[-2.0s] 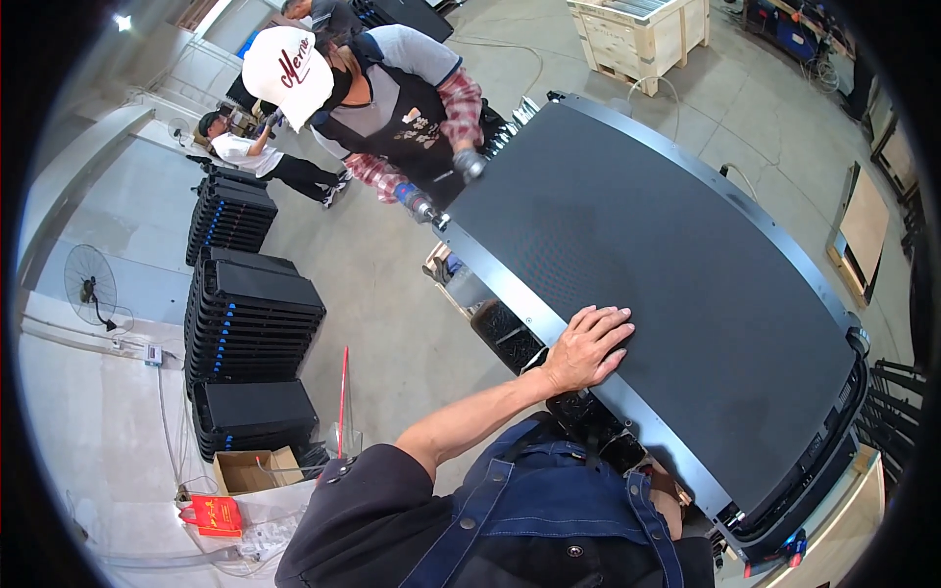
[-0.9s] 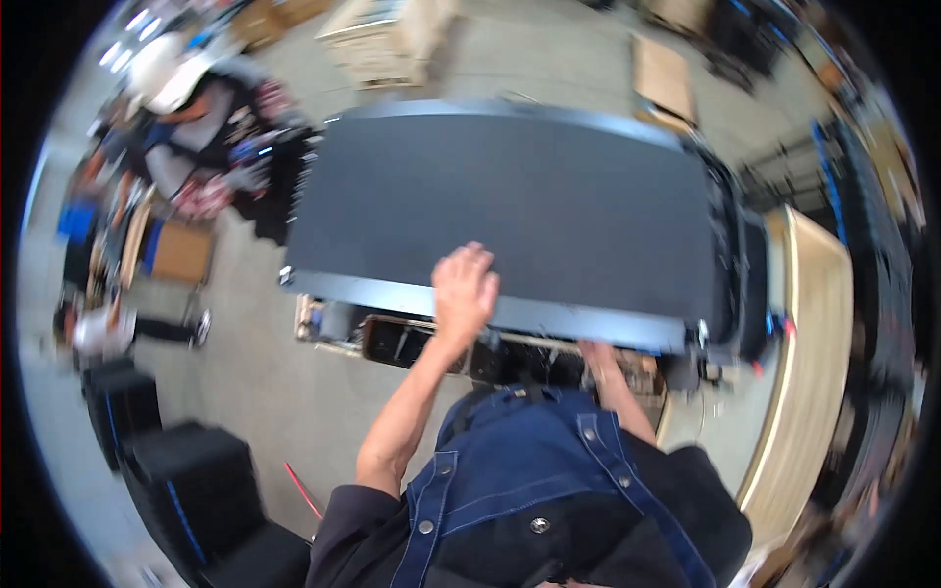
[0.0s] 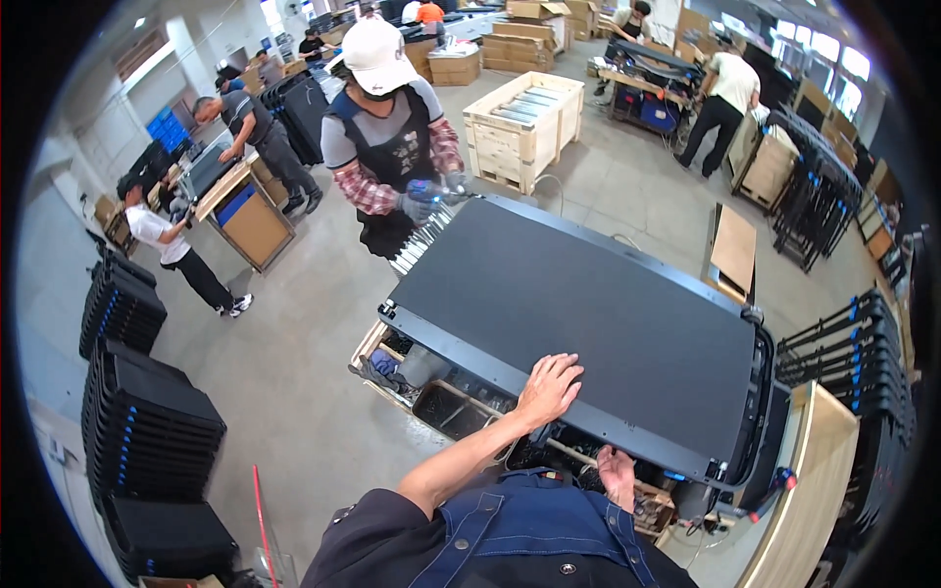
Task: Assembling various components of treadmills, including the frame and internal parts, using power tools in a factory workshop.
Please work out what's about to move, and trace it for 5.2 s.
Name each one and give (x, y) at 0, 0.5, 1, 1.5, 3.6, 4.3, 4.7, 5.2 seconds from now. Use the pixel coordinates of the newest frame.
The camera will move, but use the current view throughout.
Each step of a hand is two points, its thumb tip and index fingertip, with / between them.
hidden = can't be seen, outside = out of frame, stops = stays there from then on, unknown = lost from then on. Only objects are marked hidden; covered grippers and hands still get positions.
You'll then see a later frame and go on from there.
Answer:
black treadmill deck: (581, 335) (584, 327) (580, 327) (581, 326) (617, 361) (627, 378) (619, 374) (619, 374)
blue and red cordless drill: (628, 510) (628, 510) (628, 510) (628, 510) (628, 510) (628, 510) (628, 510) (604, 515)
small black angled bracket: hidden hidden hidden hidden hidden hidden (652, 417) (695, 391)
small black angled bracket: hidden hidden hidden hidden hidden hidden (659, 410) (699, 373)
left hand: (578, 385)/(580, 368) (527, 409)/(543, 366) (517, 393)/(544, 367) (516, 396)/(544, 368) (609, 213)/(588, 206) (578, 292)/(584, 272) (511, 344)/(514, 320) (562, 497)/(562, 492)
right hand: (619, 445)/(616, 441) (646, 438)/(641, 430) (645, 441)/(641, 433) (644, 441)/(640, 432) (549, 518)/(551, 508) (582, 492)/(574, 497) (637, 465)/(654, 456) (585, 517)/(618, 523)

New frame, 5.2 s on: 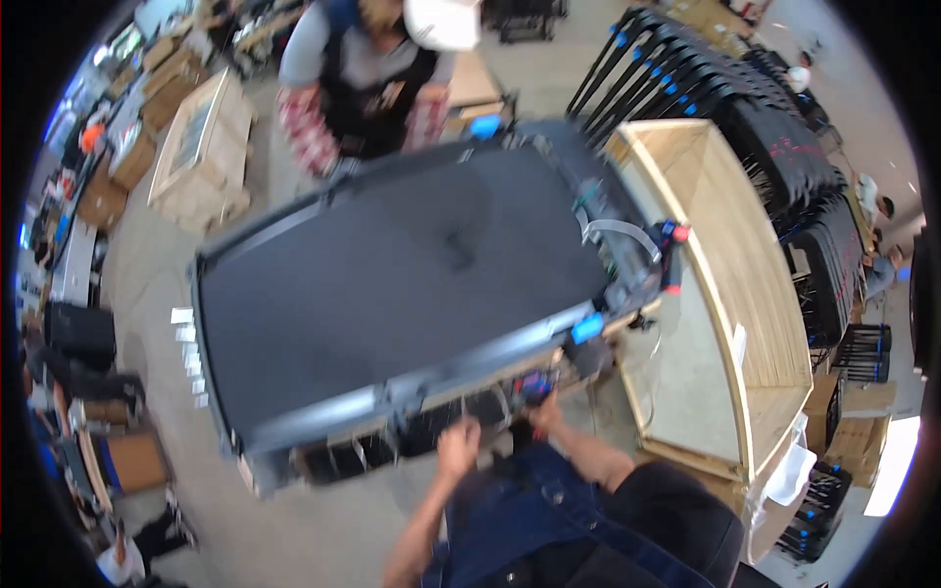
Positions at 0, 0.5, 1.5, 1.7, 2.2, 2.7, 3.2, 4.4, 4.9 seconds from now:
blue and red cordless drill: (535, 391) (572, 420) (578, 378) (578, 378) (585, 374) (597, 349) (611, 330) (617, 320) (601, 307)
left hand: (476, 428)/(474, 423) (475, 424)/(472, 422) (503, 404)/(506, 399) (502, 405)/(505, 397) (501, 392)/(505, 385) (520, 348)/(518, 355) (445, 261)/(433, 261) (539, 317)/(536, 308) (539, 311)/(536, 308)
right hand: (523, 408)/(555, 384) (594, 430)/(563, 416) (583, 405)/(571, 389) (588, 403)/(572, 386) (592, 400)/(572, 377) (600, 379)/(582, 356) (610, 358)/(597, 331) (631, 342)/(629, 325) (620, 329)/(614, 311)

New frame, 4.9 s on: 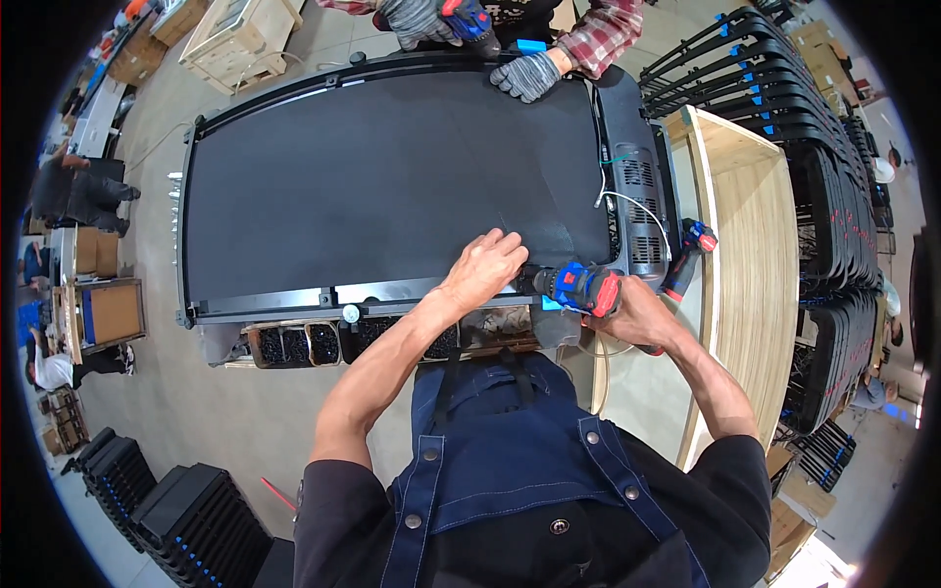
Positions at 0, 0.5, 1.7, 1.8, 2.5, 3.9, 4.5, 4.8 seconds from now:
blue and red cordless drill: (582, 290) (555, 302) (553, 367) (552, 366) (557, 358) (552, 301) (505, 377) (498, 358)
left hand: (515, 265)/(512, 262) (518, 269)/(516, 264) (440, 339)/(435, 337) (439, 339)/(434, 338) (460, 324)/(474, 332) (538, 318)/(556, 322) (344, 335)/(322, 313) (345, 321)/(333, 299)
right hand: (593, 324)/(596, 300) (586, 314)/(586, 290) (574, 389)/(569, 362) (571, 389)/(567, 363) (550, 386)/(549, 360) (604, 314)/(581, 286) (526, 400)/(521, 362) (498, 373)/(515, 345)

